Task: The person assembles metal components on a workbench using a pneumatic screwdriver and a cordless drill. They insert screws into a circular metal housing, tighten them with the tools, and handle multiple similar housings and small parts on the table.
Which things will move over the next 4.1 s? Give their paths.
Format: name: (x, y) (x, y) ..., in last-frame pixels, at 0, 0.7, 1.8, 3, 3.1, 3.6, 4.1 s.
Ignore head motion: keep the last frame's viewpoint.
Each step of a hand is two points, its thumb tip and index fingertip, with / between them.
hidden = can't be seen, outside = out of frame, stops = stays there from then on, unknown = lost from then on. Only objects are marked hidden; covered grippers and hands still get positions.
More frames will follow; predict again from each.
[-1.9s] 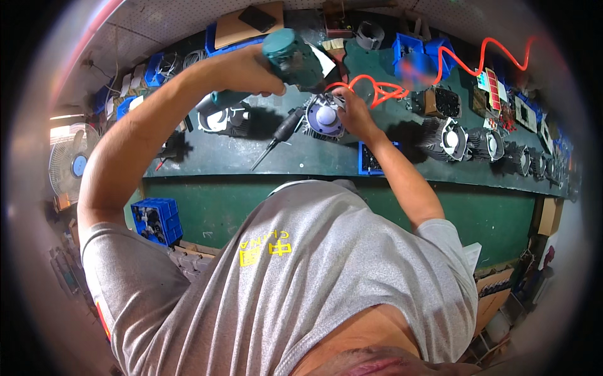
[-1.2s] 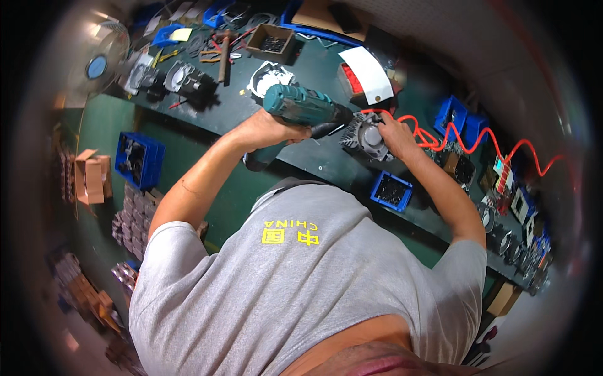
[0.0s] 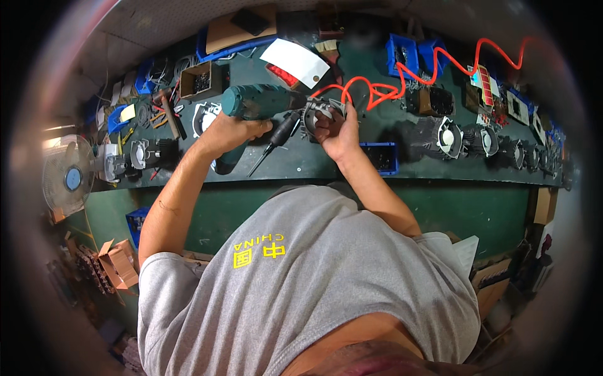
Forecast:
teal cordless drill: (256, 102) (296, 77) (228, 96) (209, 189) (213, 192) (259, 157) (262, 147)
left hand: (269, 124)/(263, 126) (291, 103)/(290, 83) (243, 120)/(240, 106) (226, 197)/(225, 190) (231, 199)/(230, 192) (276, 173)/(273, 165) (282, 158)/(281, 158)
right hand: (349, 102)/(330, 108) (347, 106)/(329, 111) (340, 109)/(336, 102) (340, 105)/(336, 101) (335, 106)/(331, 102) (337, 104)/(330, 94) (334, 105)/(334, 93)

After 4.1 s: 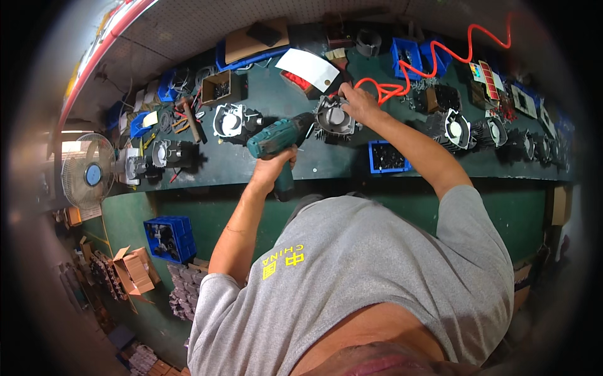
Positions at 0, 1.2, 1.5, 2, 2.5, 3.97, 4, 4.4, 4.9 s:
teal cordless drill: (277, 139) (219, 170) (197, 188) (193, 201) (186, 174) (284, 130) (282, 132) (280, 145) (288, 145)
left hand: (296, 149)/(295, 150) (237, 171)/(233, 163) (211, 186)/(207, 179) (203, 198)/(202, 192) (196, 175)/(198, 170) (299, 146)/(303, 140) (298, 149)/(301, 142) (296, 159)/(299, 154) (303, 163)/(306, 157)
right hand: (344, 104)/(343, 92) (288, 71)/(287, 64) (230, 84)/(228, 84) (236, 90)/(236, 90) (228, 77)/(230, 74) (395, 155)/(398, 152) (393, 158)/(396, 156) (386, 153)/(388, 152) (405, 138)/(402, 132)

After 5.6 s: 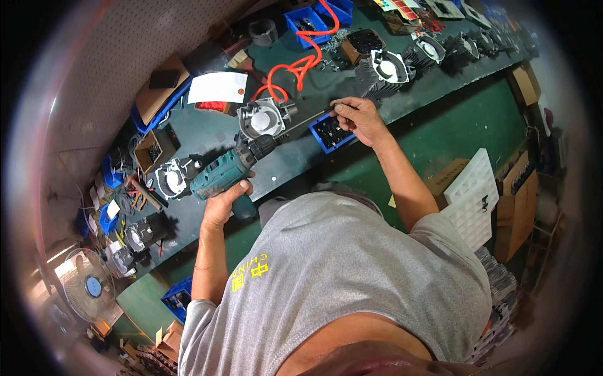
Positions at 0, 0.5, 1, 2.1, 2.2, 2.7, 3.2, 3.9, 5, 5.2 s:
right hand: (339, 106)/(332, 105) (341, 110)/(335, 108) (340, 110)/(334, 109) (342, 107)/(336, 106) (341, 107)/(335, 106) (338, 104)/(331, 101) (334, 99)/(325, 97) (332, 126)/(333, 124) (339, 104)/(334, 98) (338, 108)/(334, 103)

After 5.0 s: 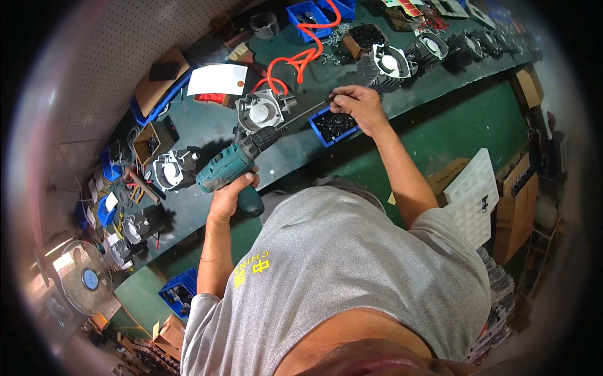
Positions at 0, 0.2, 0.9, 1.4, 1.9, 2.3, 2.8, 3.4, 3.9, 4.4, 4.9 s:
teal cordless drill: (229, 164) (224, 163) (225, 165) (227, 164) (211, 157) (210, 158) (230, 132) (241, 126) (239, 149) (240, 145) (245, 147)
small black screw: (331, 98) (333, 101) (336, 104) (336, 105) (330, 104) (321, 106) (347, 63) (317, 33) (290, 52) (289, 50) (294, 54)
left hand: (252, 175)/(253, 168) (246, 174)/(247, 168) (248, 178)/(247, 172) (249, 178)/(248, 173) (229, 171)/(233, 166) (224, 175)/(230, 166) (252, 145)/(257, 135) (264, 135)/(267, 127) (263, 151)/(266, 146) (264, 146)/(267, 140) (271, 148)/(271, 141)
right hand: (339, 97)/(334, 91) (338, 101)/(333, 97) (340, 106)/(336, 102) (343, 106)/(338, 102) (337, 105)/(334, 100) (329, 109)/(326, 103) (351, 66)/(342, 58) (353, 50)/(346, 46) (319, 27)/(318, 29) (316, 31)/(317, 35) (312, 32)/(311, 35)

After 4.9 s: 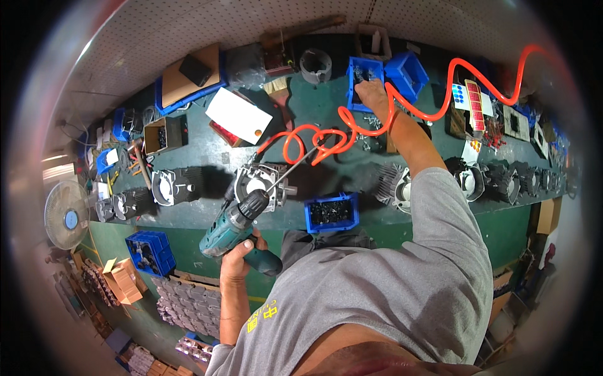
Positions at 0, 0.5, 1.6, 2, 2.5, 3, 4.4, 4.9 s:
teal cordless drill: (229, 230) (220, 222) (194, 222) (188, 227) (176, 220) (184, 211) (218, 154) (219, 155)
small black screw: (320, 143) (311, 140) (303, 185) (292, 195) hidden hidden hidden hidden
left hand: (249, 244)/(255, 231) (239, 236)/(246, 224) (208, 241)/(217, 227) (202, 245)/(209, 232) (192, 235)/(193, 226) (194, 227)/(194, 214) (205, 183)/(209, 162) (206, 187)/(215, 154)
right hand: (364, 93)/(362, 95) (375, 112)/(376, 111) (310, 191)/(313, 187) (301, 200)/(302, 193) (274, 180)/(271, 172) (277, 168)/(271, 165) (280, 178)/(281, 160) (278, 176)/(276, 159)

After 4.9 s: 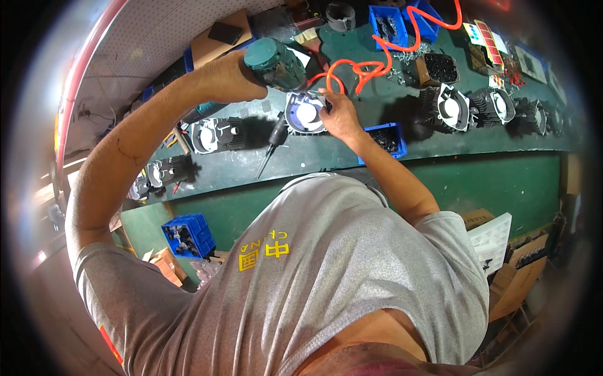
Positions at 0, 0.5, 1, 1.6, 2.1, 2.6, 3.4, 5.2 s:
teal cordless drill: (273, 64) (276, 63) (272, 68) (275, 71) (258, 63) (258, 175) (235, 209) hidden
black pneumatic screwdriver with orange hose: (278, 134) (278, 134) (278, 134) (278, 134) (278, 134) (278, 134) (278, 134) (202, 84)
left hand: (260, 93)/(268, 66) (263, 92)/(269, 66) (261, 94)/(266, 79) (261, 98)/(265, 85) (261, 98)/(262, 83) (255, 187)/(247, 167) (232, 218)/(224, 206) (242, 82)/(237, 68)
right hand: (324, 107)/(321, 90) (327, 107)/(324, 91) (325, 109)/(322, 92) (324, 108)/(322, 89) (327, 106)/(325, 89) (331, 105)/(328, 87) (336, 104)/(332, 87) (325, 110)/(322, 90)

